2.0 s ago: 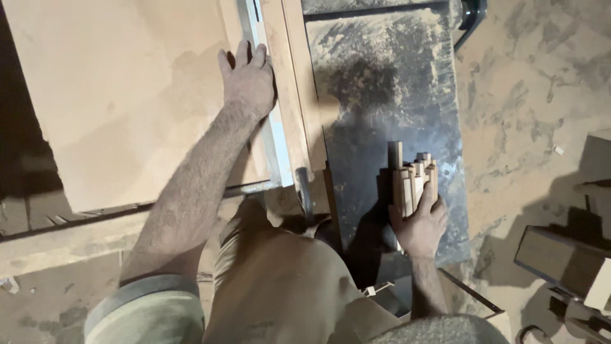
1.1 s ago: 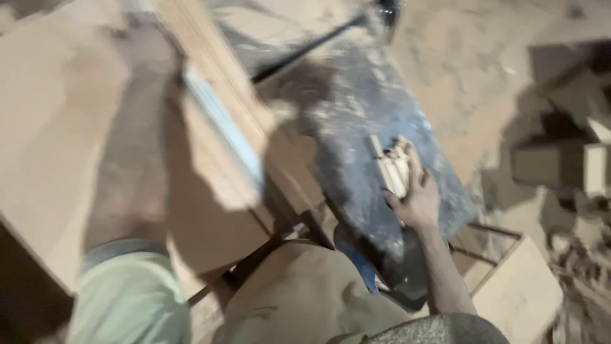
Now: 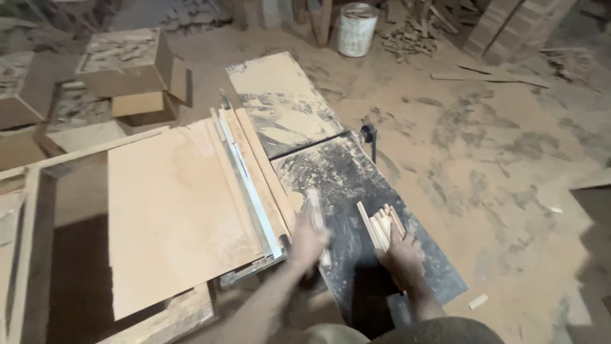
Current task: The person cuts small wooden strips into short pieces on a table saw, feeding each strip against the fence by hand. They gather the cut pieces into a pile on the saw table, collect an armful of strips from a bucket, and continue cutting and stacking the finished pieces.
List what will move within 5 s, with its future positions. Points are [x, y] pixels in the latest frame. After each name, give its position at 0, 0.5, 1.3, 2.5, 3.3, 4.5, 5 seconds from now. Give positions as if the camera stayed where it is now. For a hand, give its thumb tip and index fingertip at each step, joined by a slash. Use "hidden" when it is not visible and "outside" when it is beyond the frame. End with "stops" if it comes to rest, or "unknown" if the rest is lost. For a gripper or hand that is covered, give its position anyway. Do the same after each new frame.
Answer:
thin wooden strip: [319, 227] [261, 231] [251, 201] hidden hidden hidden hidden
long wooden strip: [370, 231] [370, 231] [370, 231] [362, 234] [320, 214] [265, 226] [251, 193]
left hand: [323, 233]/[312, 212] [275, 238]/[271, 228] [256, 204]/[254, 191] [273, 158]/[274, 153] [324, 223]/[315, 206] [268, 224]/[266, 210] [255, 194]/[254, 185]
right hand: [377, 247]/[395, 220] [375, 254]/[391, 224] [383, 265]/[399, 232] [375, 253]/[399, 229] [380, 249]/[393, 223] [382, 258]/[394, 227] [386, 262]/[397, 231]

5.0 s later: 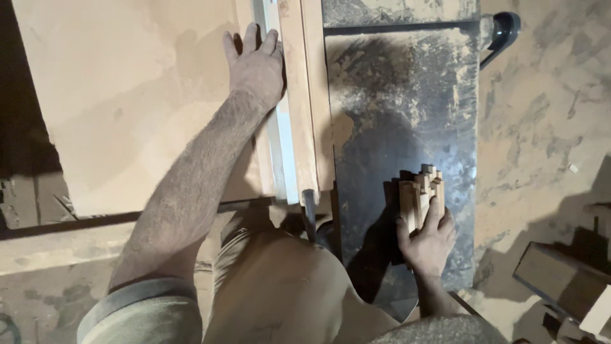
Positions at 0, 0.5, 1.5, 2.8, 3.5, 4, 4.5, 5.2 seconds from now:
bundle of wooden strips: [421, 201] [422, 195] [421, 191] [431, 207] [410, 193] [410, 201] [409, 202] [415, 201]
long wooden strip: [268, 59] outside hidden hidden hidden hidden hidden hidden
thin wooden strip: hidden hidden hidden [359, 176] [279, 135] [277, 94] [267, 41] hidden
left hand: [275, 65]/[277, 42] outside outside [351, 191]/[354, 168] [288, 147]/[288, 118] [281, 96]/[280, 74] [274, 48]/[275, 18] outside
right hand: [401, 222]/[437, 198] [401, 214]/[439, 193] [401, 207]/[444, 184] [408, 210]/[450, 197] [387, 207]/[426, 183] [387, 215]/[425, 191] [387, 221]/[426, 198] [388, 211]/[432, 201]

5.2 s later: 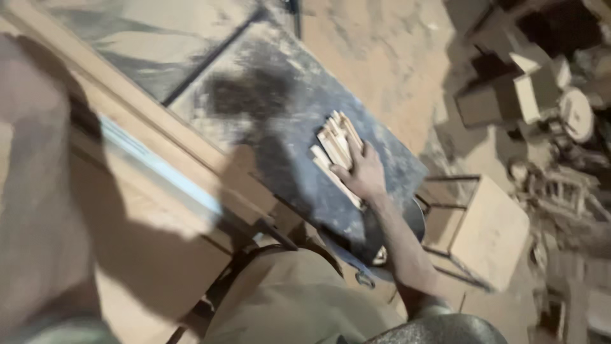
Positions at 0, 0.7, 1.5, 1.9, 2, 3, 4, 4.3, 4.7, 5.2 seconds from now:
bundle of wooden strips: [341, 145] [346, 138] [337, 139] [345, 142] [347, 143] [356, 150] [352, 148] [353, 138] [350, 135] [348, 133]
thin wooden strip: [336, 179] [335, 166] [199, 192] [213, 196] [214, 195] [137, 143] hidden hidden hidden hidden
thin wooden strip: hidden hidden hidden hidden hidden hidden [343, 165] [333, 159] [317, 164] [200, 185]
left hand: [59, 59]/[41, 43] [325, 168]/[309, 156] [210, 187]/[190, 174] [233, 209]/[213, 191] [236, 208]/[213, 187] [147, 146]/[124, 121] [260, 139]/[257, 116] [342, 170]/[335, 155] [324, 173]/[320, 157] [206, 186]/[200, 179]
right hand: [331, 168]/[351, 135] [341, 164]/[351, 140] [333, 165]/[344, 127] [340, 168]/[352, 131] [343, 170]/[355, 131] [356, 179]/[369, 141] [348, 161]/[361, 130] [347, 160]/[358, 128] [348, 151]/[354, 127] [347, 154]/[353, 123]

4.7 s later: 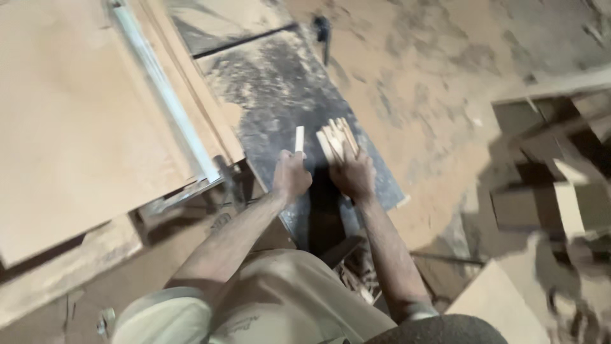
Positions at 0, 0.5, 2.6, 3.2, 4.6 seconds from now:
bundle of wooden strips: [339, 147] [338, 146] [352, 154] [369, 164] [323, 160]
thin wooden strip: [299, 158] [196, 140] hidden hidden hidden
thin wooden strip: hidden hidden hidden [347, 160] [211, 152]
left hand: [303, 169]/[304, 154] [202, 144]/[200, 138] [279, 136]/[284, 117] [351, 170]/[346, 157] [216, 159]/[206, 138]
right hand: [334, 162]/[345, 141] [333, 166]/[346, 139] [341, 167]/[368, 147] [352, 183]/[379, 162] [318, 184]/[332, 153]

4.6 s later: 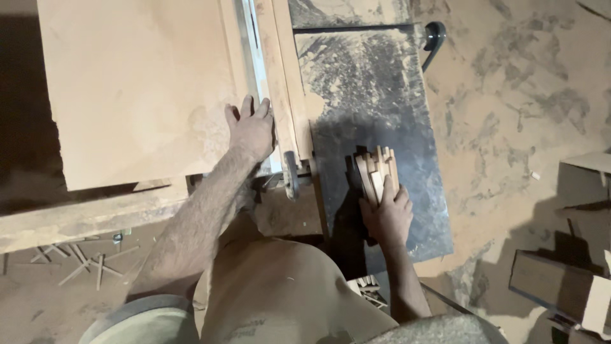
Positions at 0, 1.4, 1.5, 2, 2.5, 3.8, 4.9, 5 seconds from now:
bundle of wooden strips: [377, 180] [385, 185] [394, 185] [401, 170] [387, 171] [394, 183] [395, 179] [394, 178]
thin wooden strip: hidden [362, 202] [360, 202] [364, 178] [271, 134] [262, 85] hidden hidden
left hand: [270, 138]/[268, 112] outside [266, 3]/outside [369, 185]/[370, 170] [278, 125]/[270, 108] [265, 100]/[266, 73] outside outside
right hand: [362, 201]/[390, 176] [373, 203]/[398, 186] [380, 200]/[407, 185] [388, 186]/[409, 168] [380, 186]/[396, 168] [383, 205]/[403, 183] [381, 196]/[405, 181] [381, 196]/[404, 181]

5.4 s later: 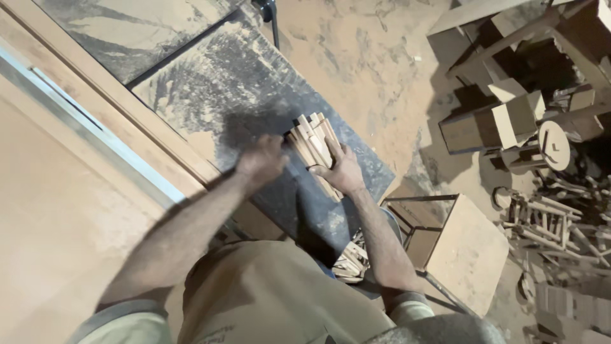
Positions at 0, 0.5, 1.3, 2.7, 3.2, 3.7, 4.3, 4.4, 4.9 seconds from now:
bundle of wooden strips: [318, 148] [325, 149] [307, 162] [312, 164] [303, 165] [314, 148] [309, 145] [306, 143] [309, 148]
flat wooden strip: hidden [308, 167] [175, 190] [85, 115] outside [13, 58] [13, 58] [13, 58] hidden
flat wooden strip: hidden hidden hidden hidden hidden [304, 187] [259, 172] [189, 183] [169, 179]
left hand: [285, 155]/[276, 140] [299, 159]/[294, 141] [177, 184]/[158, 168] [105, 123]/[75, 97] outside [279, 173]/[277, 165] [271, 194]/[251, 169] [216, 192]/[189, 179] [184, 186]/[172, 177]
right hand: [311, 173]/[329, 138] [319, 171]/[327, 138] [307, 189]/[308, 155] [312, 194]/[319, 160] [306, 192]/[314, 159] [312, 171]/[326, 140] [310, 172]/[314, 146] stops

